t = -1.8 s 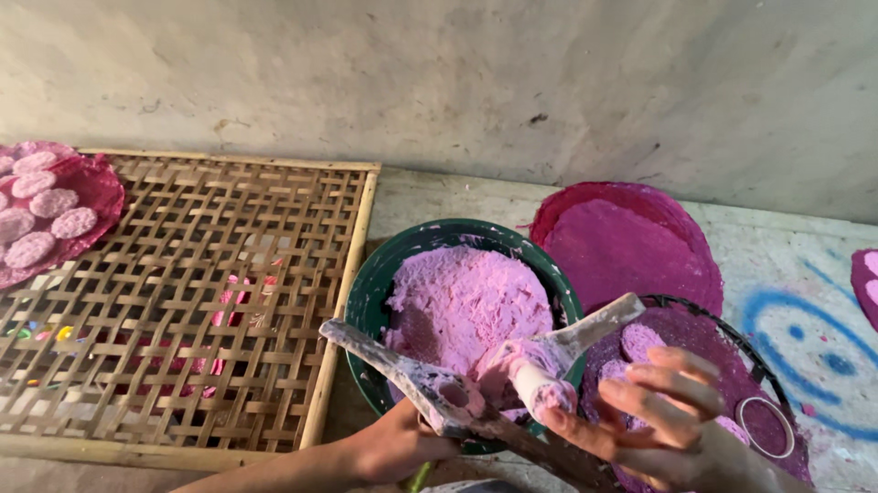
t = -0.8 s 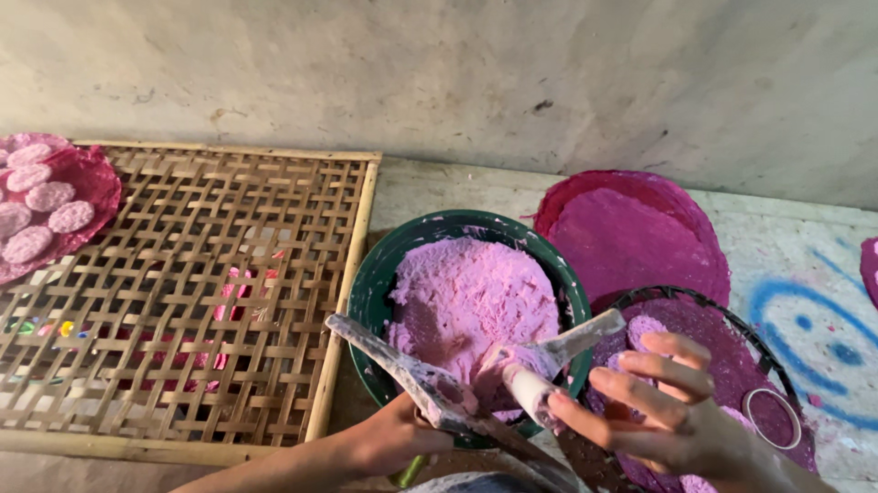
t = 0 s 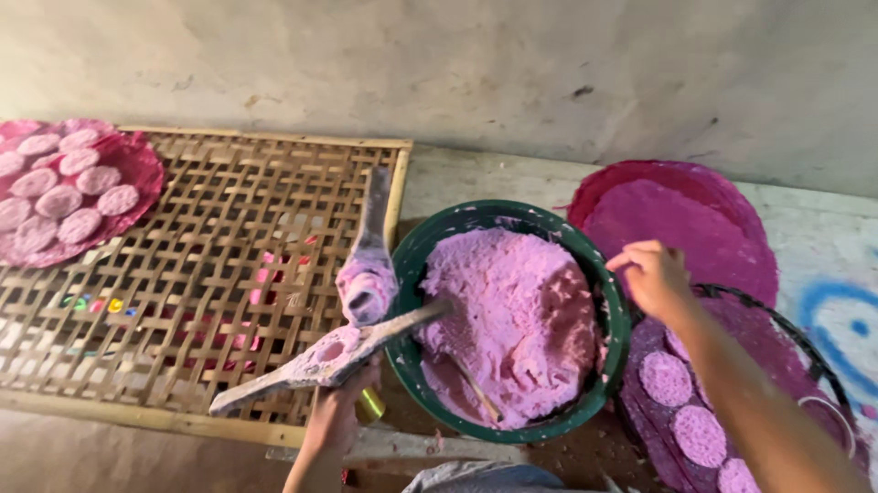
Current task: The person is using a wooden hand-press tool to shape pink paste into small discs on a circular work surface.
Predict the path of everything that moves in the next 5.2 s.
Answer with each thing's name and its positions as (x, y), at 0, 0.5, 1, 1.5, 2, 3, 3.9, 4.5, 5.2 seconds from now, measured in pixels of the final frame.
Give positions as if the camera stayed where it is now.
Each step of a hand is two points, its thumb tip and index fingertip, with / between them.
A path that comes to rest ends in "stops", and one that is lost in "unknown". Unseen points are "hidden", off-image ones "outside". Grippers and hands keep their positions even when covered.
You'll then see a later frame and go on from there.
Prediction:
wooden hand press: (350, 329) (317, 337) (310, 332) (423, 317) (440, 314) (448, 315) (415, 271) (418, 250) (458, 274)
small paste spatula: (475, 388) (471, 324) (458, 330) (565, 327) (497, 343) (481, 339) (465, 293) (474, 345) (550, 307)
left hand: (374, 367)/(370, 344) (348, 360)/(345, 357) (343, 352)/(337, 343) (443, 331)/(428, 279) (455, 334)/(441, 313) (462, 322)/(450, 275) (413, 272)/(393, 243) (435, 275)/(390, 212) (437, 283)/(445, 234)
right hand: (627, 265)/(610, 259) (493, 324)/(499, 326) (480, 339)/(476, 335) (597, 332)/(578, 332) (563, 362)/(524, 332) (515, 356)/(501, 339) (490, 322)/(467, 285) (493, 368)/(481, 333) (570, 314)/(546, 296)

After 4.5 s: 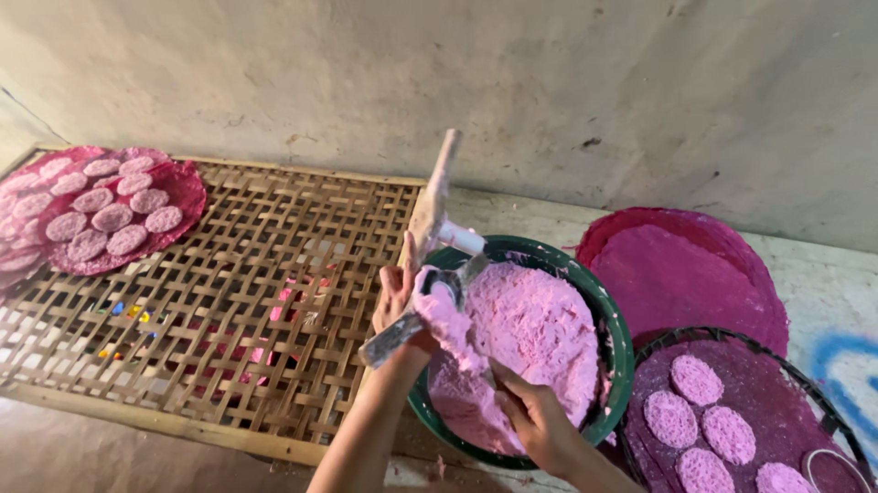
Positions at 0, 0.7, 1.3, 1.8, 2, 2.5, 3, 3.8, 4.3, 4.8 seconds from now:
wooden hand press: (432, 274) (469, 299) (636, 394) outside outside outside outside outside outside outside
round black tray with purple mat: (737, 425) (737, 425) (737, 425) (737, 425) (737, 425) (737, 425) (698, 443) (732, 440) (765, 441) (739, 443)
white ring mold: (833, 475) (833, 475) (833, 475) (833, 475) (833, 475) (833, 475) outside outside outside (634, 438)
small paste spatula: (483, 370) (558, 336) (498, 404) stops
left hand: (447, 298)/(409, 238) (449, 307)/(459, 260) (573, 441)/(597, 432) outside outside outside/(634, 460) (581, 416)/(563, 402) (594, 402)/(582, 390) (708, 471)/(702, 457) (626, 452)/(595, 429)
right hand: (500, 392)/(490, 358) (576, 343)/(554, 325) (749, 376)/(712, 298) outside outside outside outside outside outside outside

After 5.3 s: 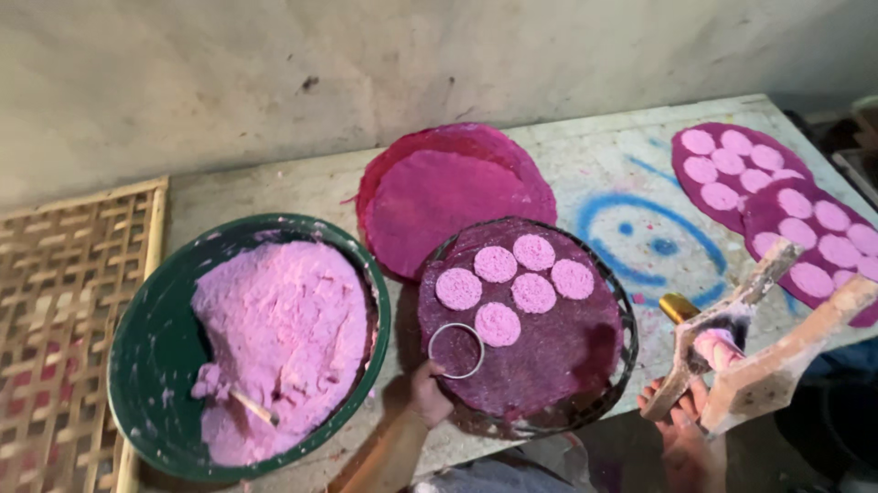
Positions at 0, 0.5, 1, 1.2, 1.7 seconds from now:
wooden hand press: (720, 353) (716, 342) (701, 293) (706, 287) (709, 297)
round black tray with purple mat: (527, 326) (565, 288) (570, 291) (564, 297) (557, 309)
white ring mold: (456, 351) (503, 315) (504, 302) (494, 317) (499, 363)
left hand: (442, 366)/(460, 347) (490, 327)/(501, 314) (479, 271)/(464, 271) (469, 284)/(467, 276) (466, 335)/(454, 319)
right hand: (682, 417)/(685, 374) (685, 411)/(685, 368) (688, 367)/(681, 325) (685, 352)/(686, 321) (684, 352)/(690, 320)

